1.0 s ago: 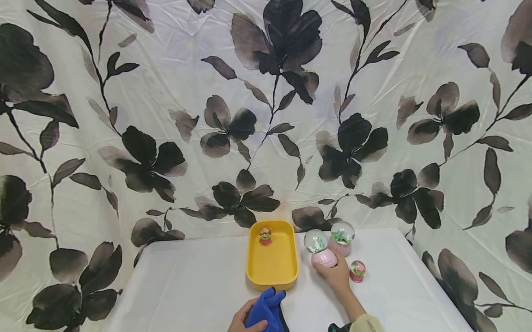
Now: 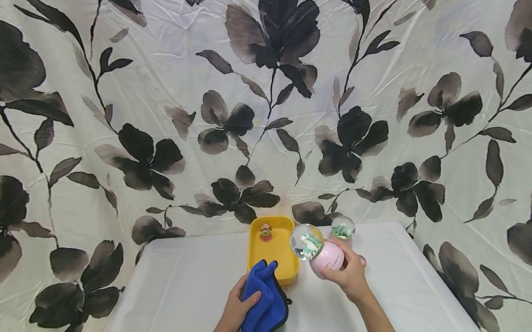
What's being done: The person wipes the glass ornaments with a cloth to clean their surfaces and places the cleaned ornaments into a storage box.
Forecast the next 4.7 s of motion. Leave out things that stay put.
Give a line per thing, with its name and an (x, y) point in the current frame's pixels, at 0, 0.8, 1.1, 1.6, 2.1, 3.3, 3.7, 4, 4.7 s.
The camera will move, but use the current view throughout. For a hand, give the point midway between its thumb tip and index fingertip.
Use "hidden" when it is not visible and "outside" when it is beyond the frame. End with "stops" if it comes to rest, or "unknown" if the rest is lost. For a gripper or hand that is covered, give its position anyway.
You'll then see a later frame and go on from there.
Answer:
large snow globe with pink base: (317, 250) (292, 288) (291, 291) (284, 282) (286, 286) (289, 271) (282, 271) (283, 269) (283, 287)
blue cleaning cloth: (265, 298) (268, 293) (264, 298) (264, 294) (265, 296) (266, 280) (260, 277) (263, 275) (260, 296)
left hand: (252, 278) (258, 264) (265, 266) (255, 262) (264, 266) (269, 264) (260, 259) (260, 257) (267, 275)
right hand: (313, 252) (288, 287) (282, 294) (286, 286) (283, 291) (290, 261) (285, 265) (283, 271) (274, 291)

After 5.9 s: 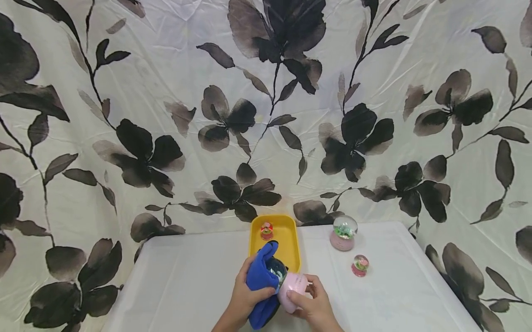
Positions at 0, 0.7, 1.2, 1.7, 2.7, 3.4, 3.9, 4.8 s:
large snow globe with pink base: (286, 284) (282, 292) (284, 283) (282, 278) (287, 285) (283, 281) (280, 281) (283, 270)
blue cleaning cloth: (262, 283) (262, 296) (260, 293) (261, 281) (266, 296) (262, 285) (262, 286) (264, 289)
left hand: (262, 266) (266, 272) (263, 275) (260, 263) (270, 278) (261, 263) (258, 258) (264, 268)
right hand: (285, 280) (275, 296) (282, 275) (283, 274) (283, 278) (285, 273) (277, 277) (282, 262)

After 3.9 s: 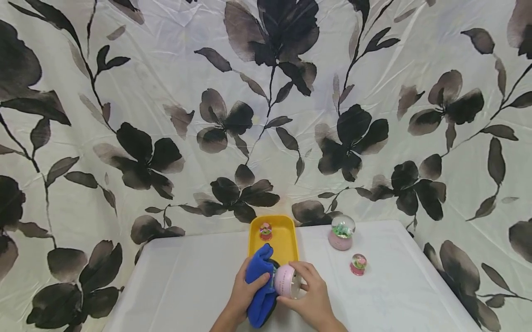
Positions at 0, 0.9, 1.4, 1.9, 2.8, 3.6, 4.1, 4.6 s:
large snow globe with pink base: (278, 279) (281, 269) (279, 275) (282, 272) (282, 270) (284, 286) (285, 279) (286, 279)
blue cleaning cloth: (261, 285) (262, 288) (258, 292) (262, 289) (261, 276) (266, 295) (265, 295) (261, 287)
left hand: (256, 258) (263, 267) (256, 267) (266, 269) (258, 255) (264, 266) (270, 276) (264, 270)
right hand: (275, 276) (280, 260) (279, 279) (279, 272) (280, 272) (282, 292) (286, 272) (285, 269)

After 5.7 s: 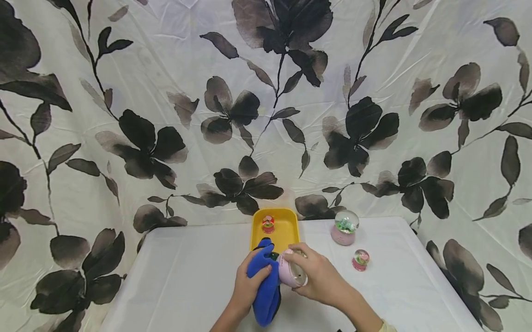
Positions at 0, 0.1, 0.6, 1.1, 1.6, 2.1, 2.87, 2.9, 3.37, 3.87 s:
large snow globe with pink base: (282, 267) (285, 267) (287, 270) (285, 269) (282, 267) (286, 272) (291, 278) (291, 278) (284, 273) (282, 273)
blue cleaning cloth: (264, 281) (265, 284) (266, 287) (263, 273) (264, 269) (268, 280) (270, 286) (270, 286) (264, 273) (264, 279)
left hand: (263, 253) (266, 257) (271, 270) (263, 255) (262, 250) (269, 254) (275, 276) (275, 275) (265, 258) (259, 255)
right hand: (279, 273) (280, 272) (286, 263) (282, 265) (281, 271) (282, 276) (290, 271) (290, 271) (283, 272) (280, 278)

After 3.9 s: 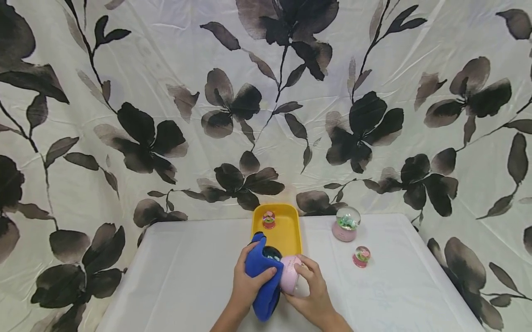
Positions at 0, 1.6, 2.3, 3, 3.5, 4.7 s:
blue cleaning cloth: (264, 276) (265, 293) (264, 277) (266, 276) (264, 276) (264, 284)
left hand: (260, 252) (272, 271) (264, 258) (268, 260) (261, 255) (257, 253)

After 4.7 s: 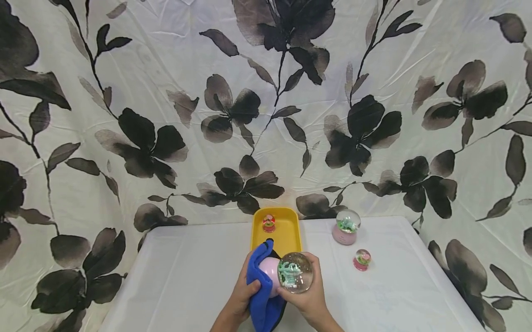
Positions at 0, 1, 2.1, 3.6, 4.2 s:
left hand: (256, 256) (259, 269) (265, 266) (266, 275) (262, 276)
right hand: (281, 266) (270, 280) (283, 271) (285, 275) (279, 276)

